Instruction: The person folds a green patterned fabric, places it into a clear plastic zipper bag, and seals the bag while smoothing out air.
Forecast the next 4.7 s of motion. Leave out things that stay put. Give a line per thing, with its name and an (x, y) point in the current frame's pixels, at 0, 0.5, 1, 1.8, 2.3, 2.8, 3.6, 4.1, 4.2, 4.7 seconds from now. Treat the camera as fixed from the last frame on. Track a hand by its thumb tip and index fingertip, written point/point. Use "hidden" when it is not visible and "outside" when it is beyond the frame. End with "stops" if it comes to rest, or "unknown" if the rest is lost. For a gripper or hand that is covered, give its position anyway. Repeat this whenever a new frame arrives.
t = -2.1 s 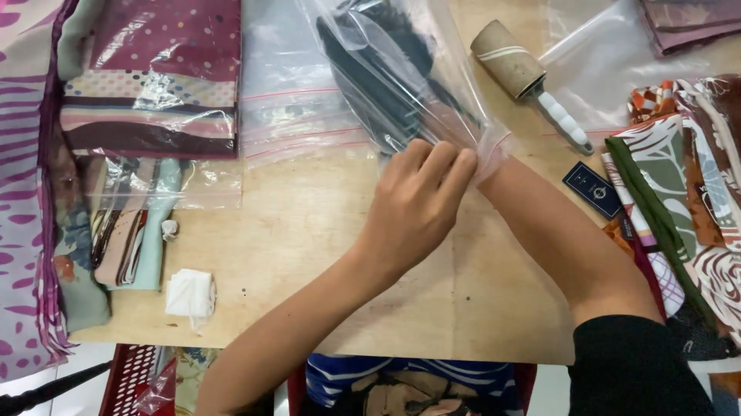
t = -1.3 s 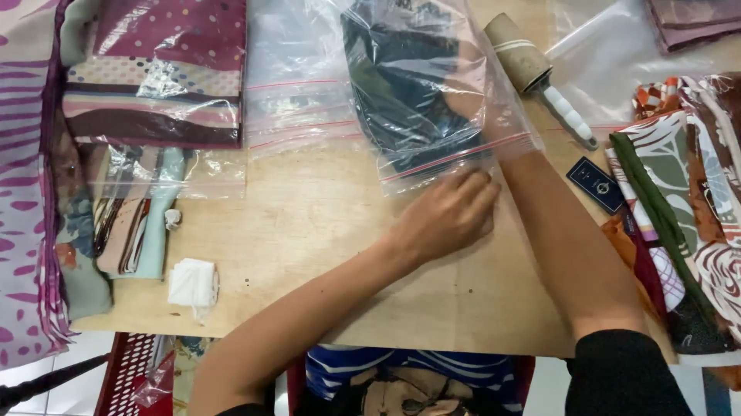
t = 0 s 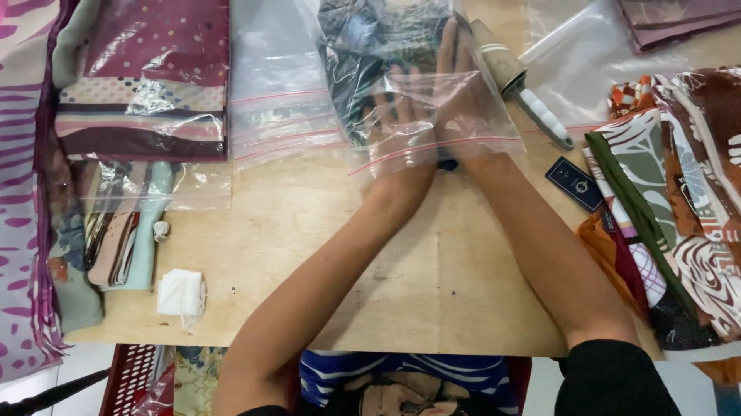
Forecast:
green-blue patterned fabric: (394, 75) (390, 78) (384, 79) (382, 80) (379, 72) (397, 119) (412, 137) (418, 138) (412, 141) (393, 137)
clear plastic zipper bag: (415, 76) (406, 80) (397, 78) (392, 80) (379, 72) (404, 128) (423, 147) (430, 147) (425, 148) (419, 149)
left hand: (425, 113)/(414, 75) (398, 175)/(393, 180) (386, 154)/(387, 135) (389, 189)/(386, 160) (289, 26)/(283, 53) (305, 45)/(272, 59) (320, 71)/(281, 47) (341, 109)/(298, 87) (325, 78)/(277, 48) (345, 48)/(329, 20)
right hand: (421, 74)/(448, 28) (372, 149)/(350, 124) (380, 107)/(358, 89) (365, 156)/(354, 107) (326, 86)/(319, 74) (386, 186)/(374, 135) (413, 142)/(417, 114) (358, 139)/(348, 92) (346, 157)/(337, 106) (343, 158)/(317, 142)

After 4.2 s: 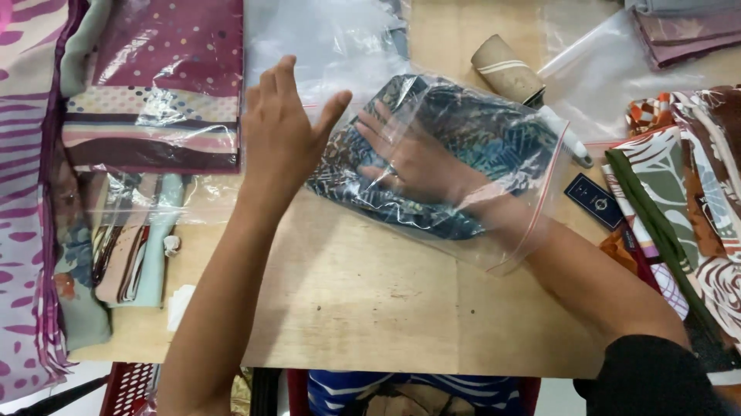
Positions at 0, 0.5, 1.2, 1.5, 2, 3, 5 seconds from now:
green-blue patterned fabric: (431, 157) (410, 152) (409, 146) (410, 141) (410, 138) (415, 145) (401, 162)
clear plastic zipper bag: (445, 165) (437, 164) (439, 160) (438, 152) (435, 150) (439, 149) (430, 182)
left hand: (346, 93)/(295, 62) (364, 62)/(347, 32) (363, 67)/(340, 32) (335, 60)/(331, 32) (346, 70)/(321, 33) (362, 89)/(354, 62) (518, 308)/(547, 280)
right hand: (362, 172)/(353, 120) (358, 173)/(331, 156) (390, 140)/(375, 73) (377, 124)/(359, 82) (364, 143)/(352, 76) (455, 250)/(418, 206) (340, 210)/(303, 184)

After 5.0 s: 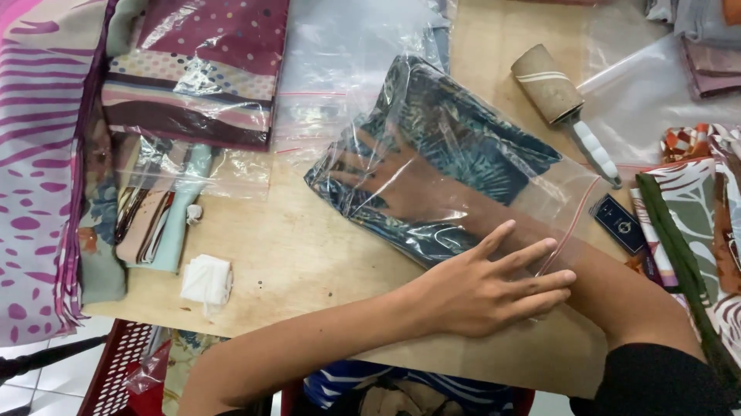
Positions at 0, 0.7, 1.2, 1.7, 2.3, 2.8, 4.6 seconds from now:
left hand: (533, 320)/(567, 296) (545, 316)/(579, 298) (551, 329)/(581, 313) (565, 327)/(603, 246) (441, 152)/(439, 130) (386, 103)/(385, 65) (374, 106)/(384, 70)
right hand: (361, 202)/(330, 172) (342, 208)/(314, 176) (403, 136)/(396, 88) (389, 162)/(376, 121) (445, 183)/(451, 121) (420, 168)/(418, 86) (442, 223)/(412, 178)

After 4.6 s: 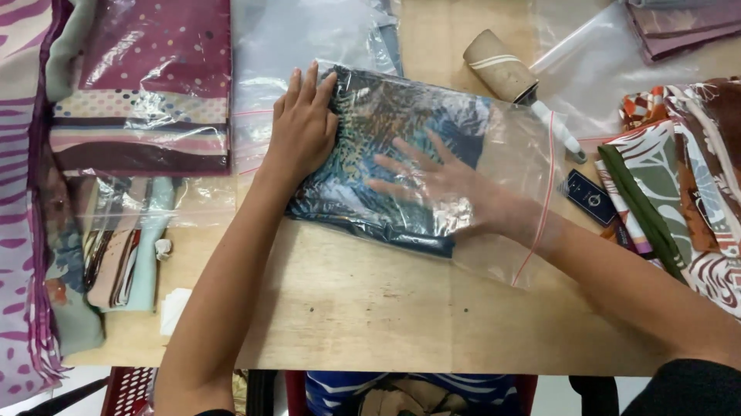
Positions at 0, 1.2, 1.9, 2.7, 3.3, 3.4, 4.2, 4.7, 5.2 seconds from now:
green-blue patterned fabric: (391, 159) (391, 179) (389, 195) (390, 199) (382, 196) (380, 197) (380, 207) (385, 203) (396, 185)
clear plastic zipper bag: (428, 173) (429, 195) (423, 221) (422, 225) (416, 219) (415, 219) (412, 227) (410, 213) (420, 202)
left hand: (329, 112)/(333, 74) (332, 128)/(323, 111) (342, 130)/(343, 113) (354, 136)/(348, 120) (263, 176)/(250, 187) (258, 175)/(254, 184) (260, 176)/(259, 182) (254, 172)/(252, 184) (262, 173)/(250, 179)
right hand: (410, 220)/(372, 180) (397, 278)/(367, 257) (353, 277)/(309, 245) (340, 284)/(292, 227) (312, 249)/(274, 212) (306, 254)/(266, 210) (299, 249)/(260, 206) (342, 208)/(308, 174) (359, 146)/(355, 107)

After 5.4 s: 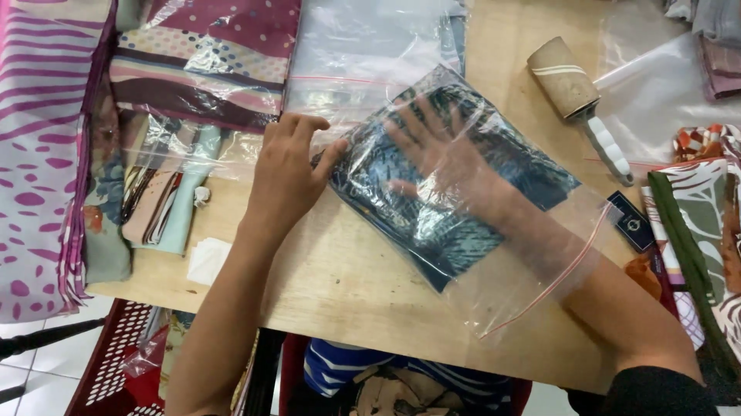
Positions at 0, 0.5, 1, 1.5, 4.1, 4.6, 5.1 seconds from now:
green-blue patterned fabric: (449, 176) (454, 180) (453, 180) (449, 169) (426, 152) (421, 161) (422, 158)
clear plastic zipper bag: (469, 196) (472, 200) (477, 199) (476, 188) (461, 178) stops
left hand: (342, 142)/(326, 127) (353, 155)/(347, 133) (364, 169)/(346, 136) (380, 153)/(355, 113) (526, 234)/(537, 190) (416, 134)/(402, 103) (422, 133)/(399, 99)
right hand: (387, 186)/(382, 120) (410, 259)/(377, 218) (452, 173)/(453, 122) (386, 146)/(391, 95) (397, 190)/(386, 160) (408, 151)/(389, 99) (403, 167)/(391, 121)

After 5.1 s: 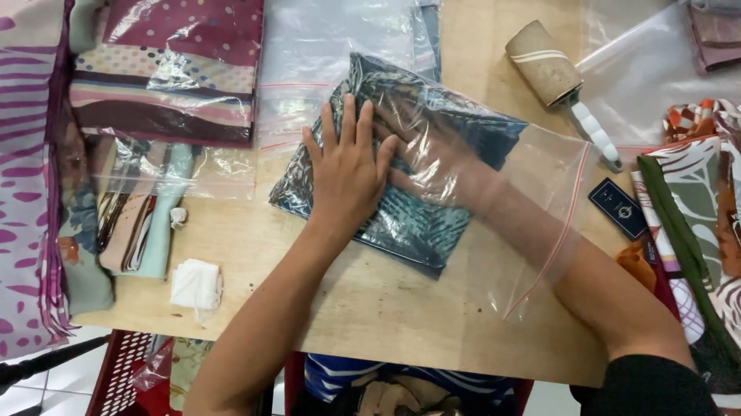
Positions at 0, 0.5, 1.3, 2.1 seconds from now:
left hand: (394, 141)/(368, 107) (403, 147)/(365, 105) (415, 138)/(365, 100) (529, 107)/(493, 96)
right hand: (378, 176)/(362, 131) (379, 186)/(375, 138) (496, 219)/(478, 185) (503, 269)/(554, 239)

